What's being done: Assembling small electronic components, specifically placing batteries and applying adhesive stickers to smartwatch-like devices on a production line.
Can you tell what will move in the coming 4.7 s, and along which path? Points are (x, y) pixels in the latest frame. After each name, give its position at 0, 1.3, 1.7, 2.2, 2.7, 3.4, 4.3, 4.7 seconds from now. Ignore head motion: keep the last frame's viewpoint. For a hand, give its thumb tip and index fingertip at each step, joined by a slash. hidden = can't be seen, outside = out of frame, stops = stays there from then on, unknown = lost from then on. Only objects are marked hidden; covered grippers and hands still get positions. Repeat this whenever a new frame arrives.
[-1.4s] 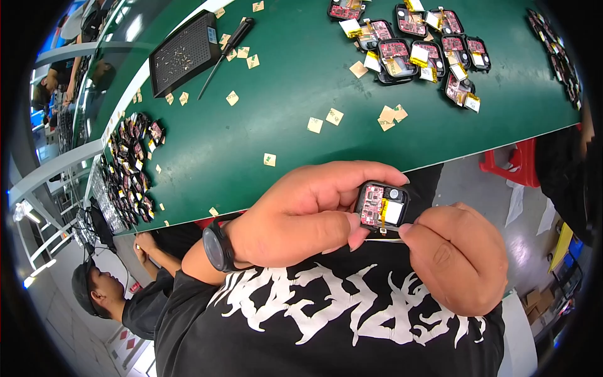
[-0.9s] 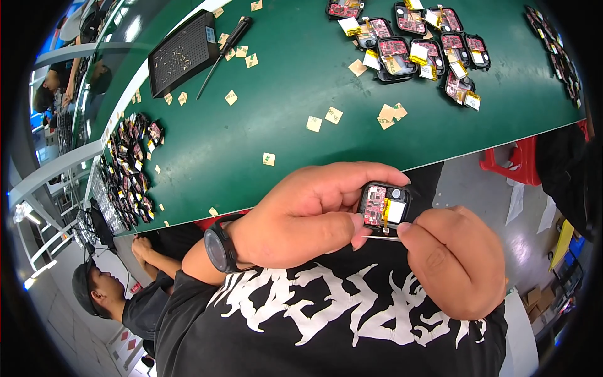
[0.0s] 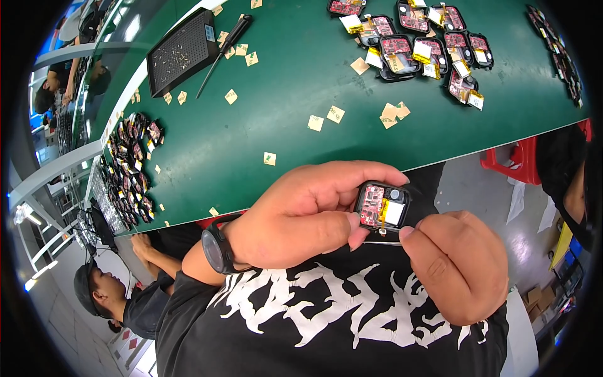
left hand: (359, 227)/(391, 176) (355, 223)/(388, 176) (357, 230)/(390, 181) (353, 233)/(389, 183) (351, 228)/(383, 180) (350, 228)/(382, 180) (347, 225)/(384, 179) (352, 227)/(385, 184)
right hand: (418, 254)/(417, 226) (412, 244)/(414, 228) (411, 256)/(408, 237) (406, 257)/(404, 236) (410, 254)/(409, 231) stops

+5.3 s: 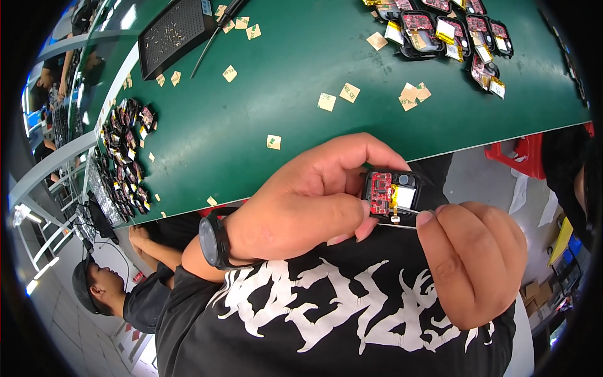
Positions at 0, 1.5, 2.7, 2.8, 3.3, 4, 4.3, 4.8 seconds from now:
metal tweezers: (411, 220) (401, 224) (398, 224) (397, 225) (398, 231) (401, 231) (402, 229) (399, 227)
left hand: (365, 214)/(400, 170) (365, 210)/(394, 170) (353, 211)/(388, 174) (352, 211)/(388, 174) (357, 213)/(391, 175) (358, 209)/(389, 173) (362, 203)/(394, 160) (357, 205)/(390, 162)
right hand: (431, 236)/(433, 212) (417, 241)/(420, 214) (416, 237)/(416, 212) (415, 239)/(415, 213) (414, 249)/(414, 222) (423, 242)/(415, 223) (420, 250)/(418, 223) (415, 241)/(412, 219)

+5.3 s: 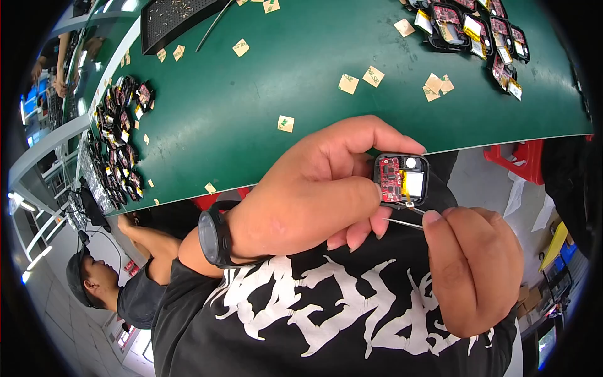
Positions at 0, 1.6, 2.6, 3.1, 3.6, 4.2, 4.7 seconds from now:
metal tweezers: (418, 220) (455, 209) (440, 207) (434, 205) (434, 211) (429, 207) (424, 205)
left hand: (374, 195)/(408, 150) (369, 187)/(408, 153) (383, 197)/(420, 156) (385, 192)/(418, 165) (388, 195)/(419, 165) (373, 191)/(415, 159) (383, 192)/(418, 159)
right hand: (436, 235)/(437, 213) (470, 223)/(477, 198) (451, 214)/(459, 198) (452, 213)/(457, 196) (450, 225)/(456, 201) (442, 225)/(450, 198) (444, 214)/(444, 198)

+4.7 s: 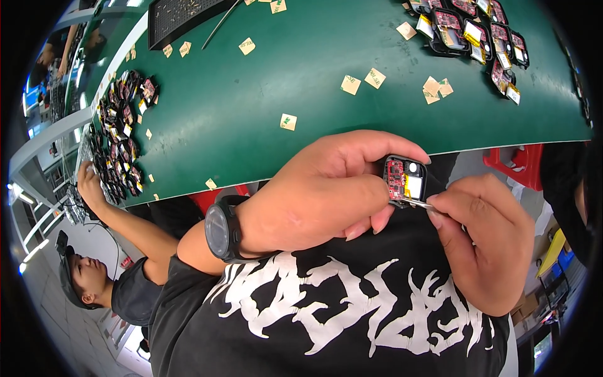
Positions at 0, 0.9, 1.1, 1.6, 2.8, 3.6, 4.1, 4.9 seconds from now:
open black smartwatch case with red circuit board and battery: (405, 180) (408, 177) (407, 172) (411, 165) (409, 174) stops
metal tweezers: (424, 205) (430, 203) (439, 203) (435, 207) (423, 207) (422, 215) (430, 217) (424, 216)
left hand: (384, 191)/(418, 160) (377, 186)/(419, 167) (371, 178)/(417, 163) (376, 174)/(418, 149) (381, 185)/(415, 153) stops
right hand: (443, 214)/(443, 198) (437, 220)/(443, 196) (446, 226)/(455, 200) (462, 221)/(453, 202) (449, 230)/(447, 196) (444, 235)/(442, 207) (450, 235)/(448, 208) (445, 233)/(442, 204)

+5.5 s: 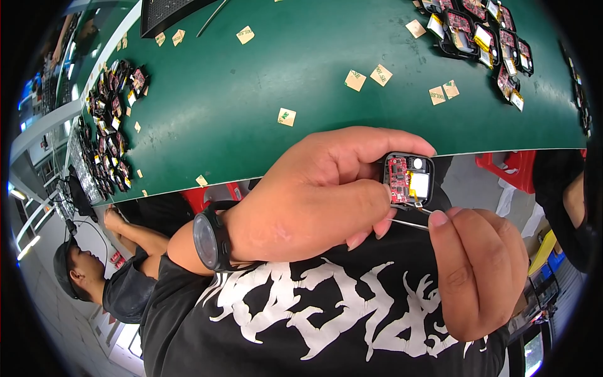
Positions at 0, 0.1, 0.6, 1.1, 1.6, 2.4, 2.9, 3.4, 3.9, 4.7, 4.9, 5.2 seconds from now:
open black smartwatch case with red circuit board and battery: (409, 180) (409, 180) (408, 178) (408, 179) (406, 177) (408, 195) (412, 209) (409, 211) (414, 222) (416, 228) (411, 212) (418, 210)
metal tweezers: (424, 220) (425, 217) (424, 218) (424, 219) (421, 220) (421, 223) (424, 232) (420, 238) (429, 243) (442, 251) (455, 259) (493, 247)
left hand: (381, 193)/(417, 152) (380, 193)/(415, 155) (378, 192)/(417, 152) (378, 190)/(419, 151) (379, 190)/(419, 150) (383, 208)/(421, 164) (386, 224)/(429, 177) (385, 230)/(426, 183) (363, 229)/(423, 193) (362, 244)/(422, 196) (377, 235)/(417, 187) (395, 222)/(435, 177)
right hand: (443, 239)/(445, 211) (443, 238)/(443, 210) (443, 232)/(444, 209) (442, 234)/(445, 211) (443, 231)/(444, 207) (443, 235)/(443, 213) (443, 241)/(441, 221) (439, 258)/(443, 230) (436, 268)/(442, 237) (443, 275)/(454, 249) (453, 271)/(465, 252) (412, 256)/(450, 190)

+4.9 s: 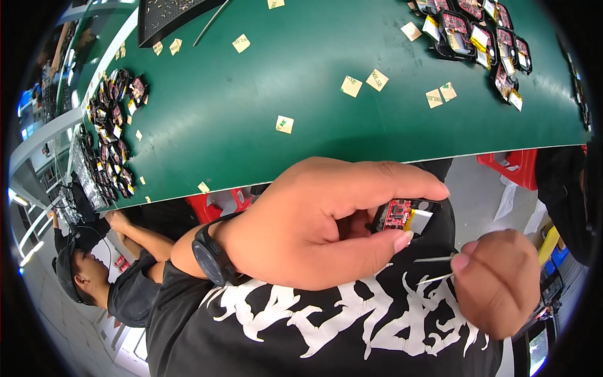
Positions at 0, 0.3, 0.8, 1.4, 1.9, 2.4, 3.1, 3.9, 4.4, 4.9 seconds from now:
open black smartwatch case with red circuit board and battery: (408, 217) (415, 215) (399, 217) (341, 204) (272, 145) (204, 117) (512, 130) hidden hidden (421, 101)
metal tweezers: (447, 268) (451, 246) (452, 255) (394, 252) (316, 154) (281, 75) (299, 70) stops
left hand: (374, 239)/(414, 192) (392, 228)/(432, 182) (369, 232)/(425, 177) (308, 205)/(370, 158) (242, 157)/(264, 137) (204, 125)/(204, 109) (360, 126)/(361, 81) (313, 117)/(313, 83) (317, 115)/(317, 74) (367, 100)/(389, 50)
right hand: (452, 273)/(462, 256) (410, 260)/(446, 195) (393, 245)/(418, 192) (343, 229)/(351, 177) (310, 173)/(284, 117) (314, 109)/(290, 62) (505, 148)/(528, 115) unknown

